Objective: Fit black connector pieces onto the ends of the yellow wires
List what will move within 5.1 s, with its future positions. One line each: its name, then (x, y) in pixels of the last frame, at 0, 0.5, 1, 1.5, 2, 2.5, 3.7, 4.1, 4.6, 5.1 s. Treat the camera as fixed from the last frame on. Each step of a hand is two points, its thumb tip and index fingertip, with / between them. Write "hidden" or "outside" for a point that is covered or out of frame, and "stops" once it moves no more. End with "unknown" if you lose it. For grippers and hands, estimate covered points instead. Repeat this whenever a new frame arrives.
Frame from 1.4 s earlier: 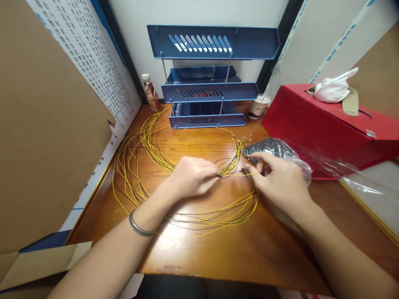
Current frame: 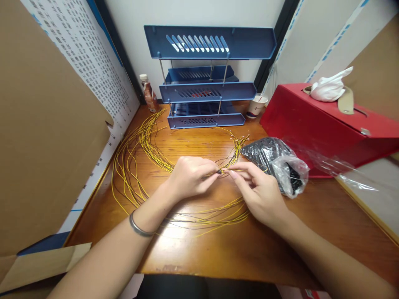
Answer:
yellow and black wire pair: (229, 170) (229, 169) (262, 172) (236, 162) (239, 165) (244, 165) (246, 165) (246, 167) (248, 166) (254, 165)
right hand: (232, 173)/(228, 172) (234, 173)/(231, 174) (233, 178)/(226, 177) (231, 176)/(227, 172) (237, 169)/(234, 163) (235, 169)/(237, 163) (233, 171)/(237, 162) (231, 174)/(234, 167) (229, 175)/(231, 172) (232, 174)/(232, 172)

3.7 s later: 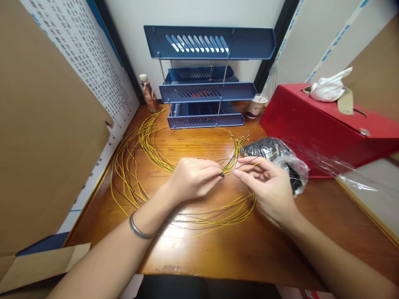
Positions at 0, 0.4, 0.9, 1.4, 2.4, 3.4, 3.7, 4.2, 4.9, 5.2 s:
yellow and black wire pair: (246, 164) (246, 166) (248, 166) (254, 165) (255, 174) (254, 174) (251, 173) (247, 169) (245, 168) (239, 170)
right hand: (233, 170)/(237, 162) (231, 173)/(234, 167) (229, 175)/(231, 172) (232, 173)/(232, 172) (231, 174)/(228, 175) (228, 174)/(227, 178) (229, 175)/(227, 178) (230, 174)/(229, 177) (230, 173)/(230, 176) (227, 176)/(225, 179)

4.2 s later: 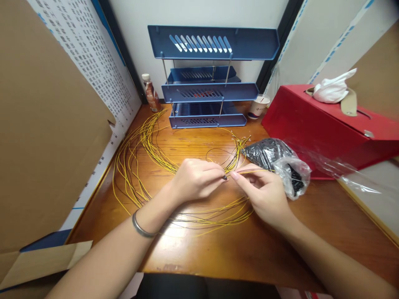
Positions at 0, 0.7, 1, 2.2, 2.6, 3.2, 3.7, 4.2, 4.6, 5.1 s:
yellow and black wire pair: (249, 169) (247, 168) (241, 171) (235, 171) (232, 172) (238, 169) (236, 171) (236, 174) (235, 173) (232, 173)

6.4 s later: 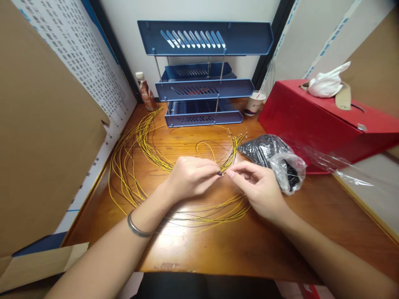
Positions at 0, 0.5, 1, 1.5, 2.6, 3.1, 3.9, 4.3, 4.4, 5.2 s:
left hand: (220, 175)/(219, 175) (220, 176)/(220, 177) (219, 173)/(222, 170) (219, 173)/(225, 170) (220, 174)/(224, 171) (220, 174)/(224, 171) (223, 175)/(229, 174) (222, 176)/(224, 172) stops

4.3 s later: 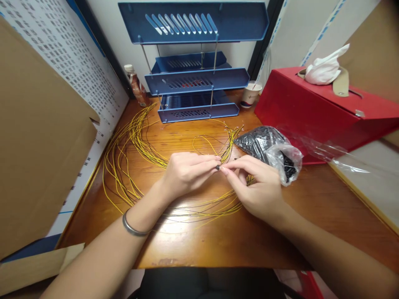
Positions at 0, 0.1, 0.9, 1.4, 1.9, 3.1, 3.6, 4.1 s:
small black connector piece: (218, 167) (218, 167) (218, 167) (218, 166) (236, 160) hidden hidden (237, 143)
yellow and black wire pair: (222, 167) (222, 167) (222, 166) (223, 166) (215, 159) (183, 188) (186, 184) (183, 188)
left hand: (217, 170)/(219, 166) (217, 170)/(219, 166) (217, 169)/(220, 165) (216, 167)/(219, 165) (231, 178)/(220, 172) unknown
right hand: (226, 169)/(221, 171) (226, 169)/(221, 171) (225, 168)/(222, 170) (225, 169)/(222, 164) (224, 164)/(219, 168) outside unknown

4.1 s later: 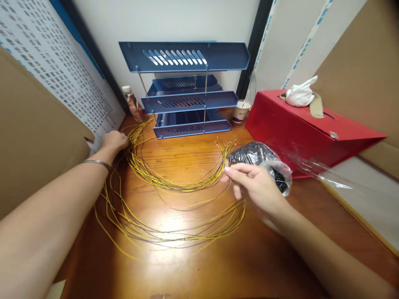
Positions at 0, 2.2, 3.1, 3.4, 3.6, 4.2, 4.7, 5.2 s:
small black connector piece: (229, 163) (250, 184) (227, 165) (226, 165) (223, 170) (223, 174) (227, 171) (227, 171)
yellow and black wire pair: (178, 208) (241, 216) (215, 214) (214, 213) (217, 213) (222, 219) (214, 217) (215, 219)
left hand: (139, 133)/(124, 139) (245, 190)/(247, 194) (228, 182)/(231, 192) (228, 181)/(229, 189) (221, 175)/(219, 170) (221, 176)/(222, 174) (233, 185)/(233, 192) (231, 183)/(233, 191)
right hand: (224, 168)/(223, 178) outside (224, 173)/(223, 180) (224, 172)/(223, 182) (222, 178)/(225, 188) (224, 178)/(219, 175) (228, 174)/(225, 164) (228, 174)/(222, 166)

